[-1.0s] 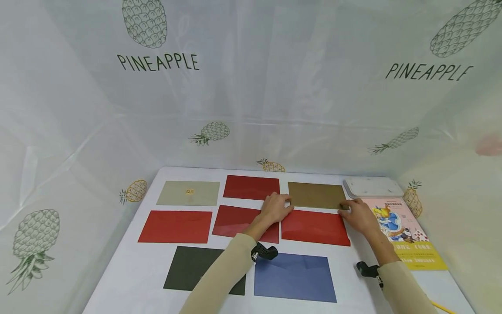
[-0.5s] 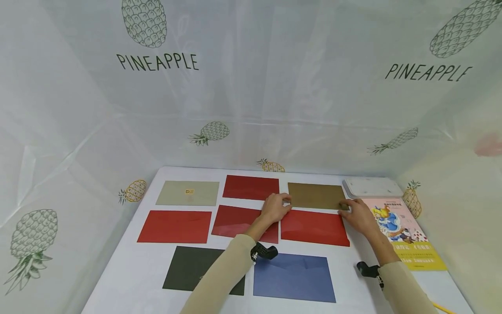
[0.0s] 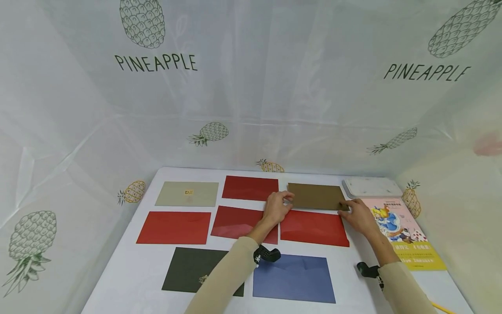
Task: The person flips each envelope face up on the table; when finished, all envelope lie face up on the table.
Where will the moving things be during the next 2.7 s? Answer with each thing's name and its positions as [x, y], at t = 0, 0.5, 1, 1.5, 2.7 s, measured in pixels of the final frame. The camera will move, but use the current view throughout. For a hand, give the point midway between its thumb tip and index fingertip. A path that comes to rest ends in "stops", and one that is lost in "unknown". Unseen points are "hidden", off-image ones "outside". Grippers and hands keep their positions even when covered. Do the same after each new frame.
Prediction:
left hand: [296, 202] [298, 203] [295, 194] [292, 192] [291, 198]
right hand: [344, 211] [346, 209] [354, 195] [352, 191] [338, 200]

